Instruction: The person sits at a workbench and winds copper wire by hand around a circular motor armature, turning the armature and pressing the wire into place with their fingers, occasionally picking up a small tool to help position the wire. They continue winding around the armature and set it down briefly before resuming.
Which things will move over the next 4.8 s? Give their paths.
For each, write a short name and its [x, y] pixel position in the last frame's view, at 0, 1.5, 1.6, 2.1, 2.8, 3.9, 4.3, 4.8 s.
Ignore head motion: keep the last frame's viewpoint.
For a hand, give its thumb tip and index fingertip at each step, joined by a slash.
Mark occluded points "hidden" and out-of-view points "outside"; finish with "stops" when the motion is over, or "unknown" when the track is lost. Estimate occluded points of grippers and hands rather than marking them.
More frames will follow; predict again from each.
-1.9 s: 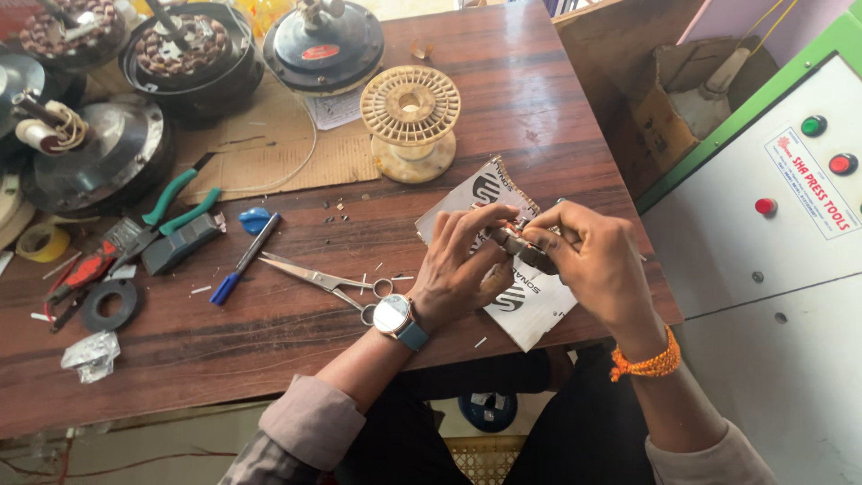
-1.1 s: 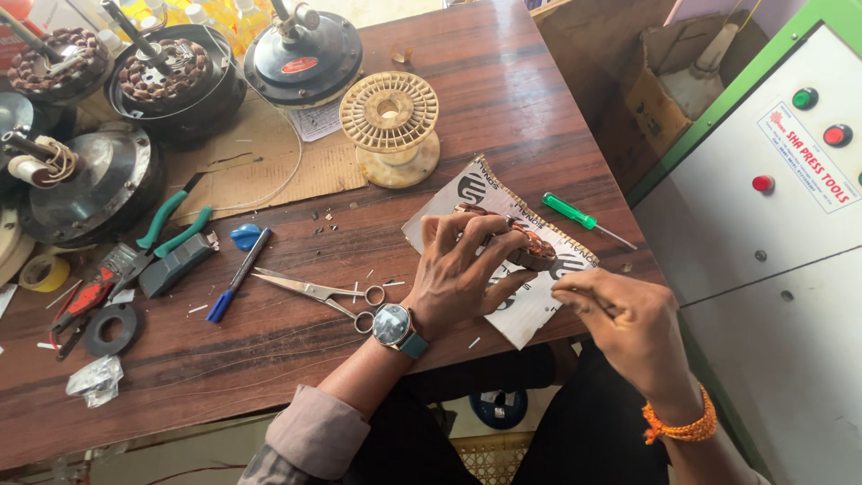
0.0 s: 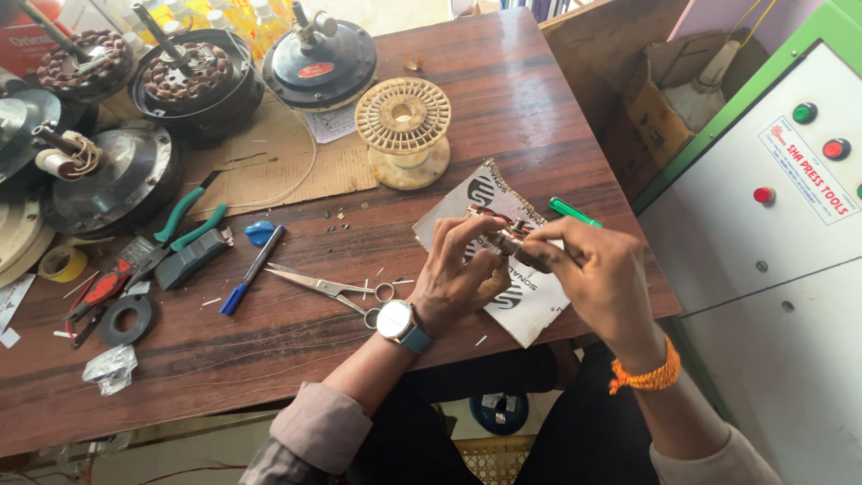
left hand: [502, 260]/[492, 263] [513, 309]/[533, 290] [511, 296]/[526, 294] [493, 259]/[485, 262] [538, 293]/[546, 254] [504, 304]/[515, 301] [497, 262]/[491, 264] [506, 257]/[496, 253]
right hand: [532, 241]/[533, 232] [511, 309]/[511, 295] [507, 319]/[511, 308] [527, 256]/[528, 245] [576, 253]/[577, 253] [510, 326]/[511, 317] [538, 269]/[539, 262] [531, 206]/[541, 208]

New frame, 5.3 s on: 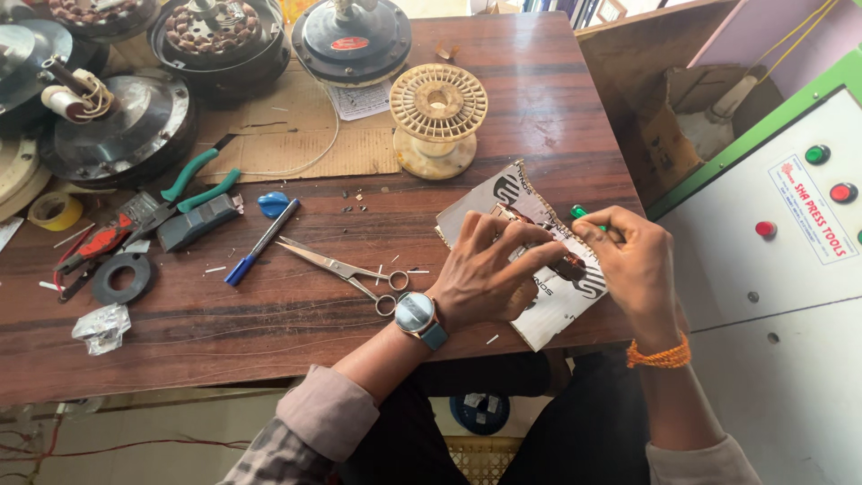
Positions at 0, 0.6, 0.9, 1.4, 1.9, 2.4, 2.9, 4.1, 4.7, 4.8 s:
circular motor armature with copper windings: [543, 245] [532, 245] [532, 249] [531, 252] [532, 243] [532, 238] [536, 245] [527, 239] [516, 238] [513, 237]
left hand: [528, 277]/[560, 248] [547, 290]/[545, 245] [530, 290]/[554, 296] [519, 295]/[515, 297] [518, 269]/[505, 262] [527, 259]/[514, 249] [521, 259]/[569, 249] [510, 255]/[542, 240] [500, 284]/[511, 289] [502, 283]/[501, 279]
right hand: [578, 226]/[582, 223] [558, 314]/[554, 303] [528, 311]/[533, 302] [549, 321]/[547, 310] [544, 237]/[550, 237] [544, 222]/[546, 219] [577, 243]/[579, 241] [520, 292]/[521, 282] [516, 297]/[521, 288] [517, 298]/[520, 290]

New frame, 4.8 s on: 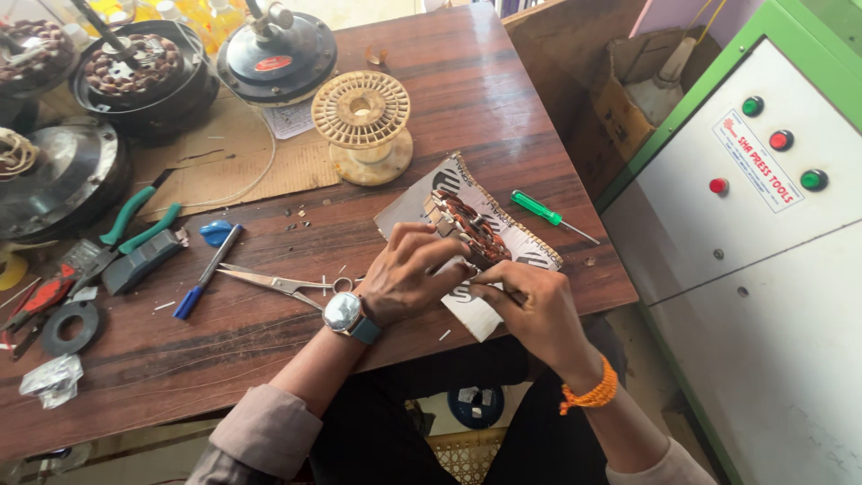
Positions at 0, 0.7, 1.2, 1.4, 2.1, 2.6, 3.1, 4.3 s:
circular motor armature with copper windings: [466, 230] [481, 227] [481, 223] [477, 219] [480, 230] [485, 233] [482, 236] [477, 229]
left hand: [462, 277]/[459, 273] [470, 240]/[454, 236] [468, 230]/[449, 229] [462, 228]/[444, 229] [460, 224]/[453, 205] [473, 245]/[476, 214] [483, 268]/[493, 239] [477, 262]/[466, 258]
right hand: [473, 290]/[476, 282] [484, 205]/[489, 202] [485, 194]/[489, 191] [482, 186]/[485, 183] [487, 193]/[492, 195] [516, 199]/[520, 196] [565, 276]/[563, 266] [491, 292]/[487, 280]

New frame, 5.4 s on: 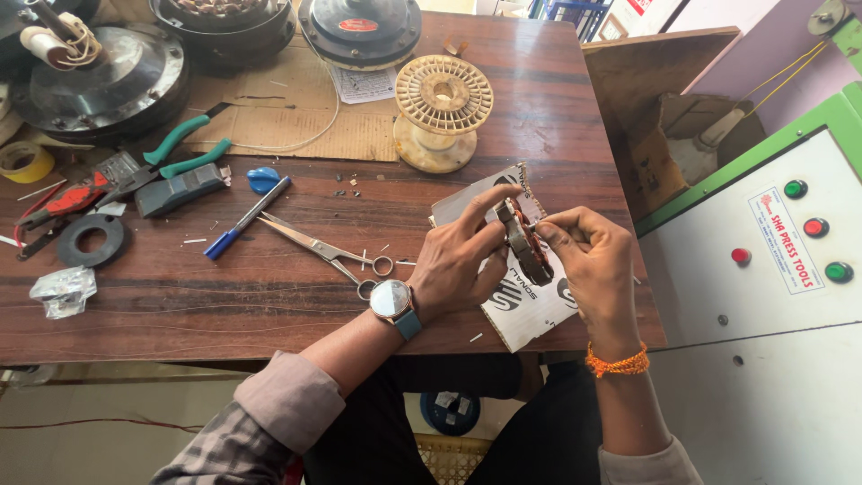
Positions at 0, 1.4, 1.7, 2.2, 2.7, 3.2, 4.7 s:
left hand: [497, 252]/[501, 237] [516, 293]/[530, 254] [507, 282]/[528, 273] [494, 264]/[482, 265] [504, 240]/[501, 224] [506, 247]/[515, 221] [504, 283]/[518, 277]
right hand: [540, 225]/[541, 225] [509, 298]/[511, 288] [496, 291]/[500, 281] [519, 299]/[523, 287] [517, 238]/[523, 238] [538, 227]/[538, 229] [503, 305]/[505, 299]

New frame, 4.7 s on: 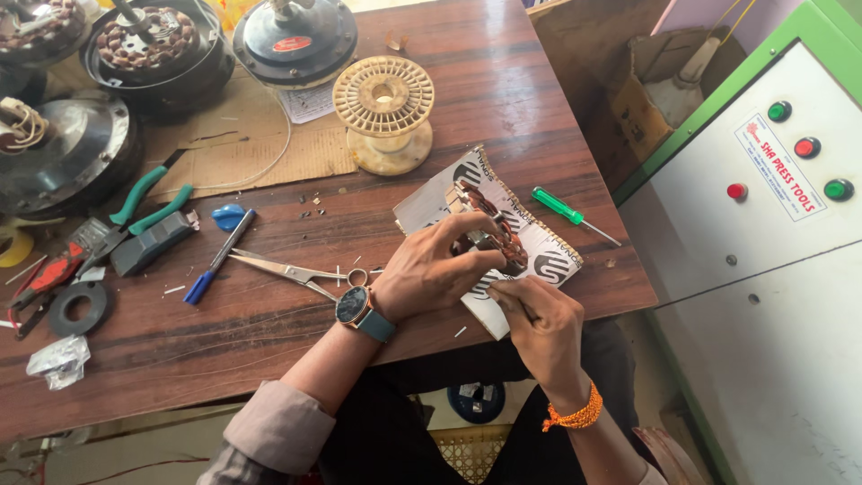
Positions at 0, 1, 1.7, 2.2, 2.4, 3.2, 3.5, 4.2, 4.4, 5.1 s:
left hand: [489, 269]/[500, 261] [489, 268]/[464, 266] [481, 255]/[468, 254] [465, 231]/[448, 238] [469, 229]/[453, 236] [476, 247]/[470, 238] [475, 249]/[464, 240] [500, 285]/[497, 237] [497, 278]/[499, 234] [499, 269]/[512, 236]
right hand: [493, 291]/[493, 285] [482, 297]/[484, 289] [497, 285]/[498, 277] [497, 227]/[502, 222] [496, 203]/[497, 203] [517, 214]/[523, 211] [533, 209]/[538, 203] [523, 281]/[527, 274] [499, 281]/[501, 273] [524, 272]/[525, 262]

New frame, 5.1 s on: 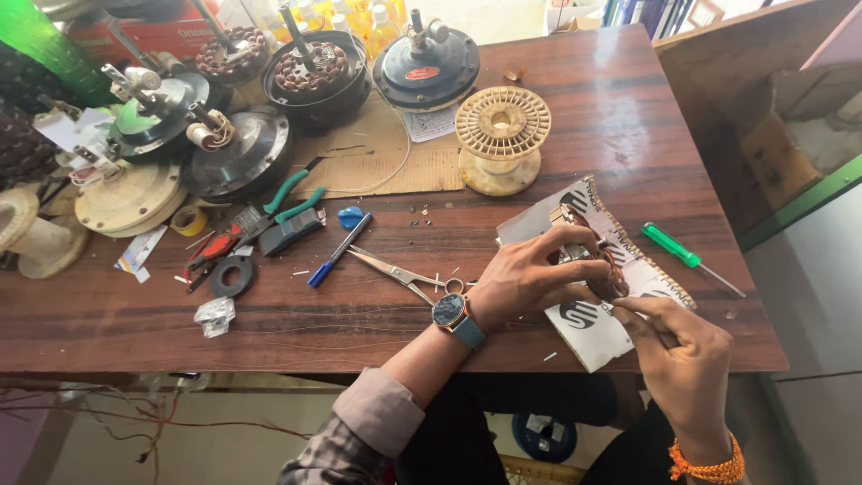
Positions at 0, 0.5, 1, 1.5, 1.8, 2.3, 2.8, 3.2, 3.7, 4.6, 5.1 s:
circular motor armature with copper windings: [590, 252] [588, 253] [585, 255] [583, 253] [584, 254] [588, 258] [586, 265] [577, 259] [584, 259] [562, 247] [577, 238]
left hand: [593, 301]/[612, 269] [572, 299]/[600, 300] [579, 305]/[574, 296] [565, 283]/[558, 275] [564, 278]/[560, 270] [560, 274]/[553, 270] [580, 315]/[596, 275] [573, 295]/[572, 250] [571, 283]/[573, 249] [540, 263]/[529, 260] [557, 247]/[540, 245]
right hand: [621, 309]/[623, 298] [579, 313]/[583, 298] [583, 321]/[586, 304] [622, 298]/[621, 287] [606, 249]/[603, 244] [611, 247]/[616, 243] [657, 263]/[657, 258] [625, 349]/[618, 333] [571, 327]/[571, 314] [595, 288]/[598, 277] [621, 263]/[622, 256]

